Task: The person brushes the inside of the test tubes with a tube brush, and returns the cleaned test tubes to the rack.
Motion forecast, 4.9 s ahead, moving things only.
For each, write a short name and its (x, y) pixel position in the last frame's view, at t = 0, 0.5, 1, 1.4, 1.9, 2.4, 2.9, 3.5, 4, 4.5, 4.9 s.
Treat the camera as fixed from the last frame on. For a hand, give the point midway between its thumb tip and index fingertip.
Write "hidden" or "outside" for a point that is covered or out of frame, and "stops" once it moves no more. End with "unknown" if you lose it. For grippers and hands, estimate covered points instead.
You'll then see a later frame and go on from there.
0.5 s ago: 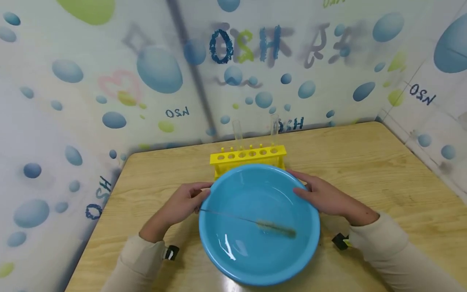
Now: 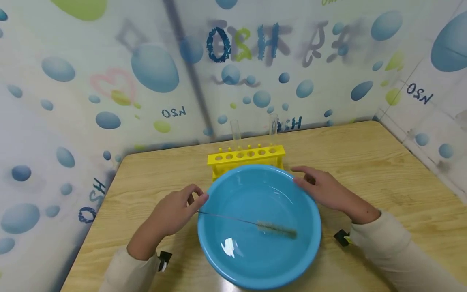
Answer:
wire-handled tube brush: (249, 222) (248, 223) (244, 220) (240, 218) (228, 207) (218, 184) (217, 179) (217, 178) (220, 181) (229, 184) (230, 186)
clear glass test tube: (273, 138) (272, 136) (274, 129) (294, 143) (307, 184) (312, 191) stops
left hand: (202, 196) (198, 214) (194, 210) (192, 207) (183, 194) (165, 180) (159, 176) (160, 177) (163, 181) (173, 186) (173, 189)
right hand: (287, 172) (270, 138) (269, 132) (284, 145) (292, 184) (294, 190) (298, 192) (293, 188) (290, 188) stops

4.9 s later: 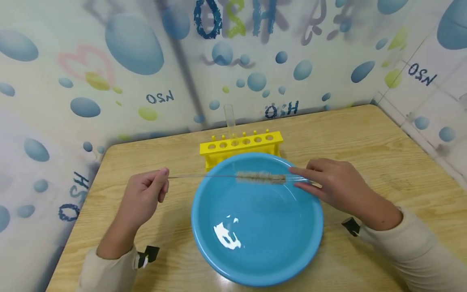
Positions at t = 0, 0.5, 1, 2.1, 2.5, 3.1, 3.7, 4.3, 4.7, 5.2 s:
wire-handled tube brush: (225, 177) (231, 178) (232, 180) (238, 177) (241, 179) (245, 182) (254, 184) (259, 186) (267, 191) (272, 191)
left hand: (162, 182) (168, 184) (165, 191) (171, 185) (174, 188) (178, 189) (189, 195) (195, 200) (202, 204) (208, 208)
right hand: (288, 180) (287, 181) (290, 184) (291, 179) (291, 176) (288, 180) (286, 185) (286, 184) (283, 189) (278, 190)

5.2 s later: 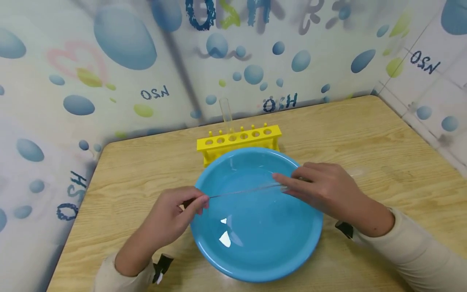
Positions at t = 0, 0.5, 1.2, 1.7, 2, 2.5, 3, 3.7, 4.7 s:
wire-handled tube brush: (270, 187) (274, 184) (283, 191) (285, 192) (283, 194) (282, 193) (280, 198) (273, 192) (268, 193)
clear glass test tube: (311, 180) (303, 180) (299, 187) (300, 189) (298, 191) (298, 191) (298, 195) (300, 188) (302, 189)
left hand: (205, 205) (210, 202) (221, 209) (220, 213) (221, 205) (219, 208) (218, 208) (207, 213) (202, 207)
right hand: (276, 186) (268, 182) (267, 190) (265, 195) (264, 194) (265, 198) (265, 198) (269, 194) (274, 191)

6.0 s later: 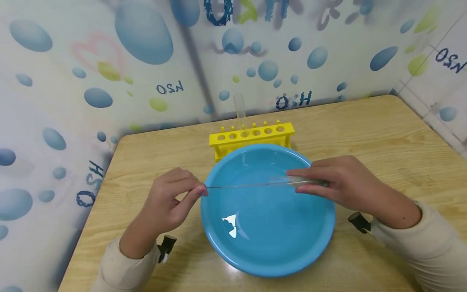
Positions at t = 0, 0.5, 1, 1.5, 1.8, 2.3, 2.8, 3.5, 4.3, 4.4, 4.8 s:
wire-handled tube brush: (269, 184) (263, 179) (252, 179) (250, 187) (249, 177) (239, 171) (227, 169) (227, 167) (225, 167) (224, 167) (226, 171)
clear glass test tube: (318, 182) (317, 177) (320, 176) (319, 189) (318, 179) (316, 174) (317, 173) (321, 171) (325, 170) (325, 170) (328, 175)
left hand: (201, 192) (196, 187) (182, 185) (181, 178) (182, 176) (169, 170) (158, 165) (160, 166) (157, 168) (156, 168) (153, 169)
right hand: (289, 183) (288, 176) (290, 178) (289, 186) (290, 181) (290, 176) (290, 174) (293, 174) (296, 172) (297, 170) (299, 178)

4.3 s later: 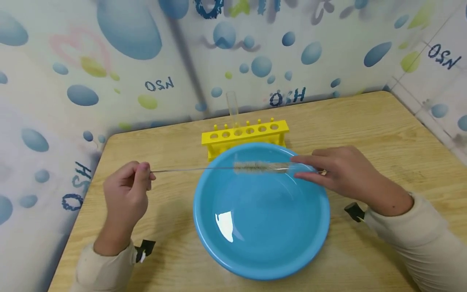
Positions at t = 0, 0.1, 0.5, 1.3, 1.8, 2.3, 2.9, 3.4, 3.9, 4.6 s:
wire-handled tube brush: (217, 168) (217, 168) (218, 172) (231, 172) (235, 178) (238, 176) (241, 177) (248, 180) (248, 179) (255, 182)
clear glass test tube: (320, 170) (320, 169) (323, 175) (319, 174) (319, 176) (317, 176) (316, 174) (313, 179) (313, 174) (317, 176)
left hand: (146, 170) (145, 170) (142, 172) (162, 175) (163, 181) (167, 184) (173, 185) (178, 191) (178, 190) (190, 194)
right hand: (291, 172) (292, 170) (294, 178) (291, 177) (290, 181) (288, 180) (289, 178) (286, 182) (288, 175) (287, 181)

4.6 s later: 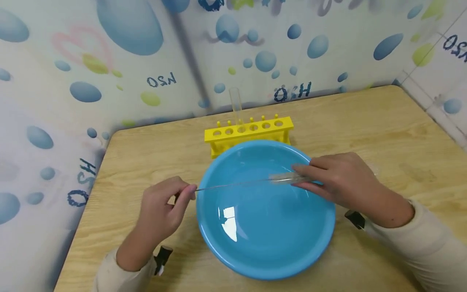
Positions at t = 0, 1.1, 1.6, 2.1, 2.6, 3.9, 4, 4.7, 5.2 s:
wire-handled tube brush: (258, 181) (279, 181) (288, 190) (295, 187) (292, 196) (287, 196) (286, 195) (276, 191) (268, 185)
clear glass test tube: (323, 175) (325, 175) (319, 185) (319, 182) (313, 192) (311, 193) (312, 191) (315, 184) (317, 180)
left hand: (193, 193) (209, 193) (219, 204) (228, 209) (232, 218) (224, 212) (221, 211) (212, 204) (204, 200)
right hand: (291, 181) (290, 180) (282, 189) (282, 187) (279, 197) (284, 200) (285, 196) (289, 191) (291, 183)

